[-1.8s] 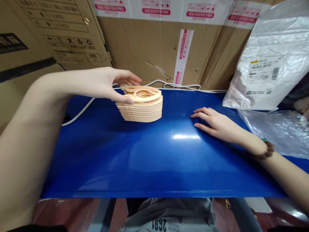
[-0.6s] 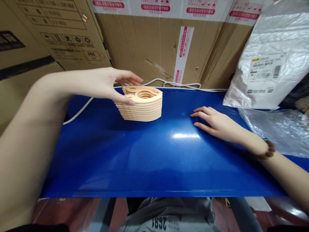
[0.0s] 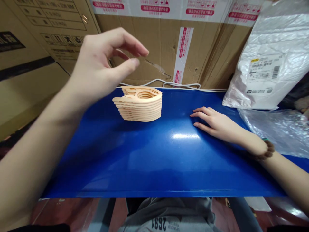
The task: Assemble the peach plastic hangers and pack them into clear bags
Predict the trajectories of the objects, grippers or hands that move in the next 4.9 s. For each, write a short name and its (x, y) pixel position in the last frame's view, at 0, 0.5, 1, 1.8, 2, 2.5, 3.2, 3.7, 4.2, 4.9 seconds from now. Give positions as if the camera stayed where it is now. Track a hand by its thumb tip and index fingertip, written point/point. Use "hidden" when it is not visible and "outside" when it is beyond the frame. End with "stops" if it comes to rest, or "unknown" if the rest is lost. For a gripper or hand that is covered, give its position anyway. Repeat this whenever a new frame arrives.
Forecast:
clear plastic bag: (278, 130) (278, 130) (278, 130) (283, 128) (242, 121) (213, 143) (202, 144) (198, 142) (201, 138) (203, 139)
left hand: (148, 67)/(147, 57) (182, 135)/(185, 122) (182, 135)/(183, 123) (182, 135)/(184, 122) (177, 125)/(186, 106) (170, 123)/(177, 117) (182, 158)/(179, 121) (182, 165)/(184, 121) unknown
right hand: (195, 124)/(190, 117) (195, 125)/(190, 117) (197, 132)/(192, 118) (281, 134)/(272, 119) (230, 151)/(215, 135) (183, 187)/(182, 169) (212, 143)/(211, 140) (196, 151)/(186, 124) (214, 136)/(203, 128) (140, 108)/(140, 86)

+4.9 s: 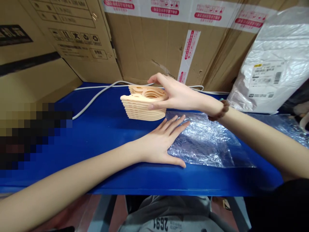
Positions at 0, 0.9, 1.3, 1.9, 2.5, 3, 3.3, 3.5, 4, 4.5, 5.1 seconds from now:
clear plastic bag: (208, 140) hidden hidden (205, 140) (204, 139) (203, 139) (201, 138) (201, 138) (201, 138) (201, 139) (204, 142)
peach folding hanger: (146, 94) (252, 108) (225, 131) (202, 128) (189, 123) (187, 124) stops
right hand: (149, 108)/(148, 86) (248, 117)/(249, 97) (223, 140)/(222, 122) (217, 135)/(219, 125) (204, 128)/(207, 118) (207, 127)/(206, 111) (204, 130)/(201, 115) (203, 129)/(201, 118) (202, 127)/(200, 115) (214, 120)/(209, 107) (148, 101)/(138, 77)

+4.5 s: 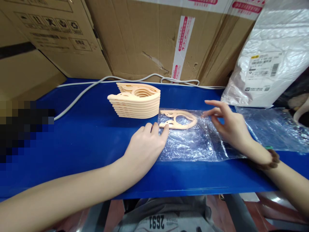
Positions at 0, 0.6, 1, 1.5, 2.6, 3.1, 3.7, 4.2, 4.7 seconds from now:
peach folding hanger: (137, 92) (137, 92) (134, 88) (237, 111) (209, 139) (195, 140) (185, 141) stops
left hand: (157, 135)/(165, 126) (163, 134)/(168, 124) (169, 132)/(171, 119) (182, 154)/(174, 117) (183, 153)/(178, 121) (183, 151)/(178, 122) (183, 151)/(178, 122) (182, 154)/(177, 116) (180, 154)/(176, 116)
right hand: (210, 115)/(205, 101) (135, 95)/(123, 68) (131, 99)/(122, 65) (229, 120)/(229, 91) (225, 146)/(215, 123) (216, 144)/(208, 123) (205, 145)/(198, 123) (214, 104)/(207, 86) (140, 105)/(134, 80)

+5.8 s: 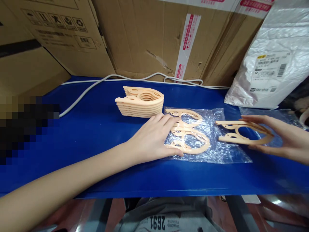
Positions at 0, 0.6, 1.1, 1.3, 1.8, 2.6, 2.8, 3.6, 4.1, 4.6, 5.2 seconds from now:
peach folding hanger: hidden (213, 124) (201, 124) (195, 121) (188, 120) stops
peach folding hanger: (142, 95) (142, 95) (142, 95) (142, 95) (142, 95) (142, 95) (142, 95) (142, 95) (140, 96) (162, 86) (250, 136)
left hand: (184, 154)/(180, 121) (184, 155)/(181, 120) (182, 143)/(170, 125) (170, 131)/(166, 127) (161, 130)/(164, 129) (159, 126)/(163, 125) (158, 125)/(162, 124) (162, 126)/(165, 125) (170, 127)/(169, 127) (173, 130)/(172, 124) (181, 160)/(184, 124)

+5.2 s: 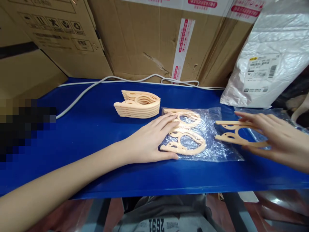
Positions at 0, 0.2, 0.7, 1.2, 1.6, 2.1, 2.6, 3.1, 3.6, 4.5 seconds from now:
peach folding hanger: (243, 134) (231, 137) (203, 141) (192, 141) (186, 141) stops
left hand: (178, 159)/(180, 123) (178, 158)/(180, 124) (164, 146)/(179, 121) (159, 146)/(178, 120) (162, 146)/(177, 122) (161, 149)/(152, 150) (164, 147)/(149, 151) (163, 152)/(150, 154) (168, 154)/(151, 158) (167, 125)/(162, 136)
right hand: (241, 140)/(234, 115) (234, 148)/(225, 120) (221, 150)/(209, 120) (211, 147)/(202, 120) (206, 148)/(199, 121) (209, 148)/(202, 129) (210, 146)/(202, 129) (211, 141)/(202, 123) (150, 109)/(147, 94) (138, 105)/(130, 83)

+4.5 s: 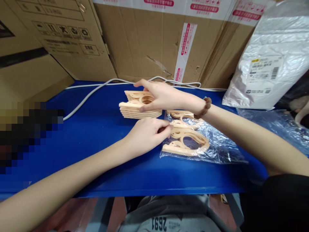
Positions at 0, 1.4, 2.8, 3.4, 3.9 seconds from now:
clear plastic bag: (202, 139) (201, 137) (207, 136) (195, 130) (182, 123)
peach folding hanger: (143, 99) (203, 129) (187, 118) stops
left hand: (170, 126)/(165, 137) (178, 136)/(178, 123) (208, 152)/(209, 132) (214, 150)/(218, 149) (204, 148)/(208, 137)
right hand: (143, 107)/(135, 86) (221, 143)/(212, 118) (218, 115)/(216, 104) (204, 109)/(194, 101) (191, 124)/(183, 108)

